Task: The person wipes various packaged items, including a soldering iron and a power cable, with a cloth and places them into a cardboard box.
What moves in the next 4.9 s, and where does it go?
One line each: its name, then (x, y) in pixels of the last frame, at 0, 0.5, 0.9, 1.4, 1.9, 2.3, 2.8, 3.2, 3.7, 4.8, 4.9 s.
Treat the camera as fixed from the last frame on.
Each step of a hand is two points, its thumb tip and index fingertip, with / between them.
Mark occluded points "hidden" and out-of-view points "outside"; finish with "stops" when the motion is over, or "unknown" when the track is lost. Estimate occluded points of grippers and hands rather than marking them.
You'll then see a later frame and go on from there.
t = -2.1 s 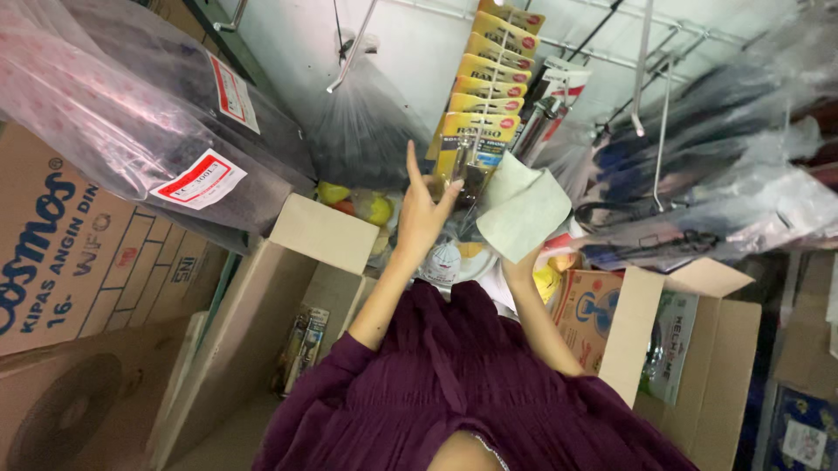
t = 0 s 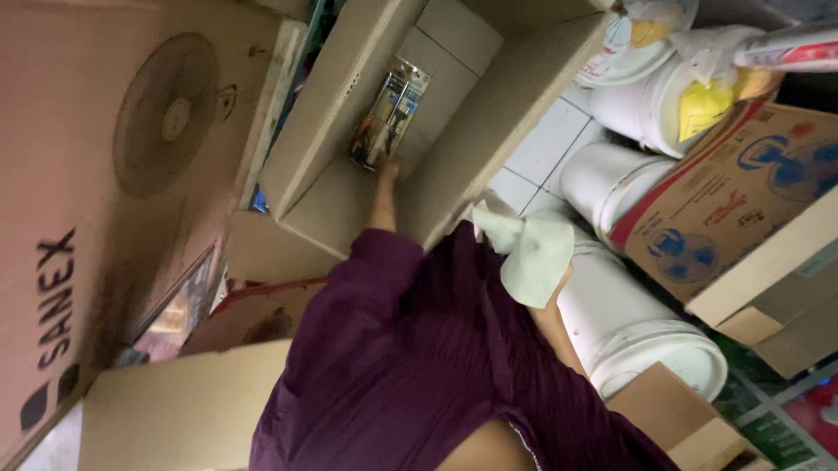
pale green cloth: hidden hidden hidden (496, 237) (537, 250) (663, 263) (669, 273) (787, 292) (804, 332) (613, 294) (597, 278)
packaged soldering iron with wooden handle: (399, 113) (423, 115) (442, 119) (432, 121) (420, 94) (685, 120) (665, 138) (618, 216) (579, 200) (649, 31) outside
left hand: (404, 144)/(390, 140) (410, 132)/(397, 117) (429, 133)/(413, 116) (436, 125)/(426, 125) (435, 131)/(420, 109) (593, 293)/(635, 236) (661, 308)/(699, 254) (640, 373)/(707, 331) (615, 359)/(628, 346) (630, 208)/(635, 206) (627, 193)/(641, 189)

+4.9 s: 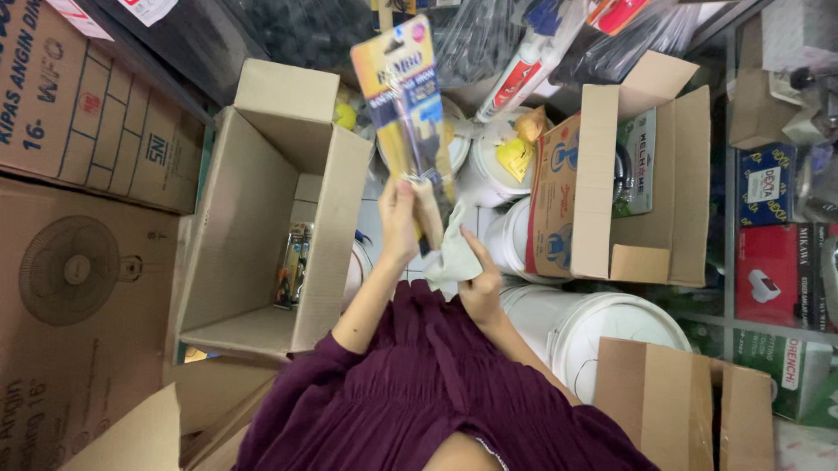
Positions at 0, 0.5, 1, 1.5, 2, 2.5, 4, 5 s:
pale green cloth: (453, 254) (494, 262) (498, 190) (597, 73) (623, 38) outside outside outside
packaged soldering iron with wooden handle: (409, 128) (433, 150) (488, 50) outside outside outside outside outside
left hand: (404, 184)/(419, 180) (421, 192)/(437, 194) (468, 95)/(481, 88) outside (604, 0)/outside (623, 8)/outside outside outside
right hand: (463, 267)/(464, 240) (500, 244)/(515, 217) (492, 169)/(525, 145) (594, 64)/(604, 50) (605, 24)/(607, 17) outside outside outside

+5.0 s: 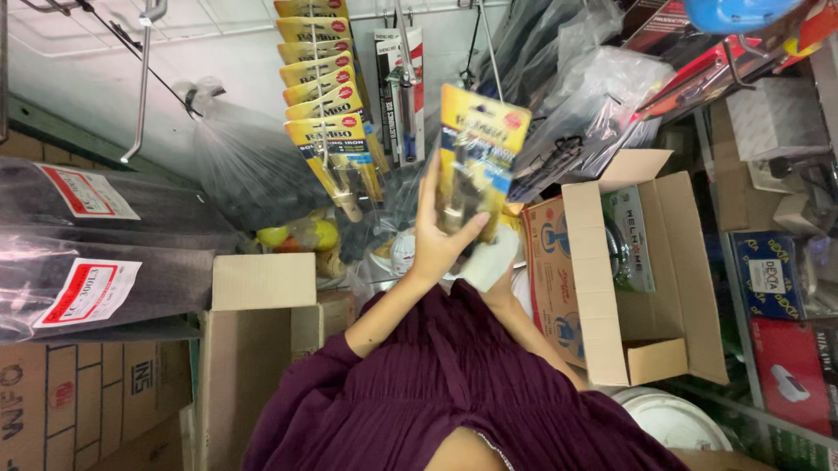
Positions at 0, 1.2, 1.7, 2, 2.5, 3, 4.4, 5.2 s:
pale green cloth: (490, 259) (490, 204) (483, 166) (478, 173) (480, 216) (471, 299) outside outside
packaged soldering iron with wooden handle: (474, 170) (484, 115) (481, 56) (482, 55) (477, 57) (477, 57) hidden hidden
packaged soldering iron with orange handle: (302, 382) (302, 382) (302, 382) (302, 382) (302, 382) (302, 382) (302, 382) (323, 417)
left hand: (483, 219)/(435, 159) (485, 164)/(446, 117) (483, 109)/(444, 65) (483, 107)/(443, 65) (467, 159)/(448, 127) (446, 298)/(444, 278) (210, 468)/(208, 451) (282, 449)/(250, 440)
right hand: (479, 227)/(469, 200) (476, 208)/(486, 183) (476, 162)/(477, 147) (471, 169)/(467, 158) (464, 208)/(463, 194) (466, 307)/(465, 291) outside outside/(385, 465)

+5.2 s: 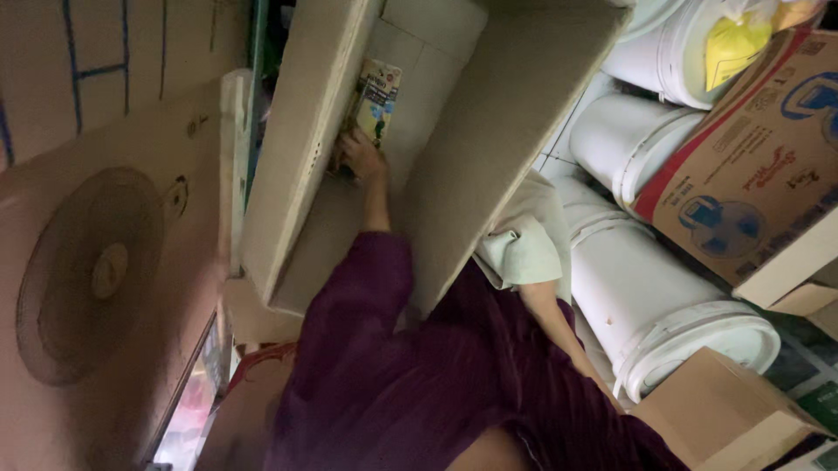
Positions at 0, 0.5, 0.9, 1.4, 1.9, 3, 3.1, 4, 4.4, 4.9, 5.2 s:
pale green cloth: (526, 242) (527, 230) (525, 224) (552, 265) (780, 383) outside outside outside outside outside outside
packaged soldering iron with orange handle: (371, 115) (383, 116) (388, 109) (393, 43) outside (698, 134) (736, 127) (655, 241) (683, 217) (638, 187) (681, 217)
left hand: (379, 141)/(342, 105) (401, 140)/(357, 115) (423, 125)/(400, 123) (442, 161)/(380, 95) outside outside outside outside outside outside/(831, 377) outside
right hand: (518, 251)/(524, 234) (522, 241)/(524, 227) (535, 240)/(538, 222) (567, 268)/(575, 236) (770, 380)/(817, 331) outside outside outside outside outside outside

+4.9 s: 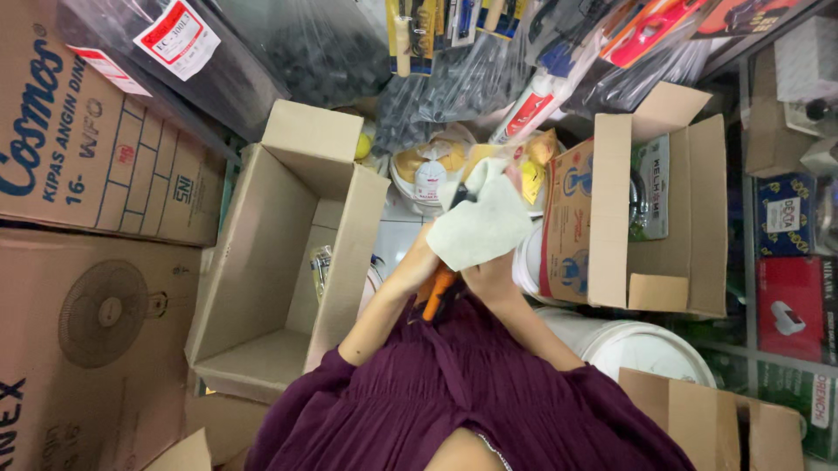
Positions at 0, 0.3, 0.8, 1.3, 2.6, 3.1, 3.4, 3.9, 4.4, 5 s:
pale green cloth: (481, 222) (559, 185) (462, 236) (459, 277) (501, 169) (488, 204) (492, 249) (451, 238) (460, 235) (494, 219)
packaged soldering iron with orange handle: (465, 242) (484, 239) (454, 255) (423, 178) (455, 192) (417, 188) (368, 165) (396, 176) (380, 180) (377, 181)
left hand: (454, 220)/(476, 223) (471, 241)/(493, 227) (455, 229)/(464, 212) (381, 199)/(441, 169) (434, 209)/(456, 219) (385, 194)/(424, 198) (330, 182)/(365, 166) (380, 208)/(411, 210) (362, 214)/(388, 205) (334, 206)/(360, 179)
right hand: (467, 227)/(471, 207) (526, 194)/(532, 175) (446, 218)/(488, 186) (471, 271)/(464, 250) (495, 175)/(500, 147) (476, 221)/(478, 208) (493, 249)/(492, 242) (436, 252)/(453, 215) (445, 253)/(460, 226) (506, 228)/(492, 230)

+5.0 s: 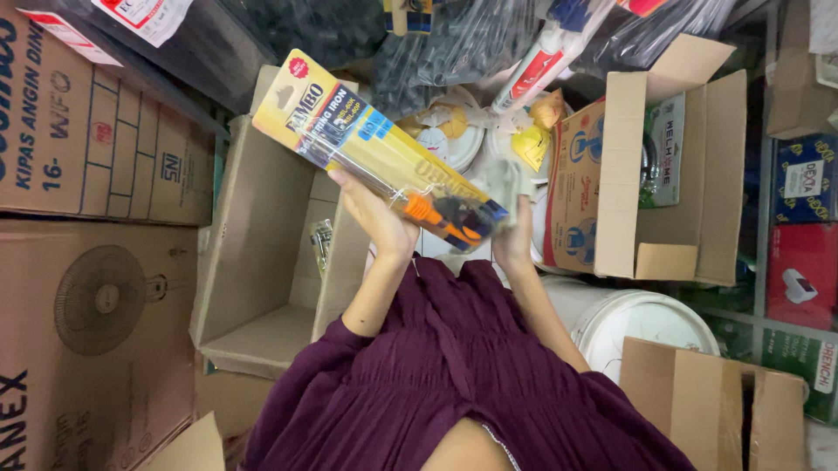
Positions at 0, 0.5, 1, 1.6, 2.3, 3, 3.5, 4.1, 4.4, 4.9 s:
pale green cloth: (504, 190) (475, 251) (568, 238) (472, 246) (582, 163) (585, 231) (507, 220) (470, 252) (518, 241) (537, 207)
packaged soldering iron with orange handle: (380, 154) (400, 160) (453, 180) (440, 130) (489, 237) (490, 205) (458, 170) (408, 150) (454, 139) (466, 147)
left hand: (335, 184)/(362, 153) (357, 192)/(385, 159) (391, 160)/(421, 134) (414, 169)/(462, 154) (492, 214)/(506, 207) (462, 197)/(489, 211) (438, 188)/(462, 180) (393, 198)/(408, 177) (443, 178)/(421, 142) (450, 175)/(428, 134)
right hand: (517, 200)/(502, 201) (530, 208)/(517, 204) (554, 240)/(565, 211) (462, 264)/(467, 224) (535, 162)/(556, 142) (573, 238)/(585, 196) (476, 226)/(494, 196) (448, 247)/(460, 211) (495, 233)/(494, 220) (537, 217)/(543, 197)

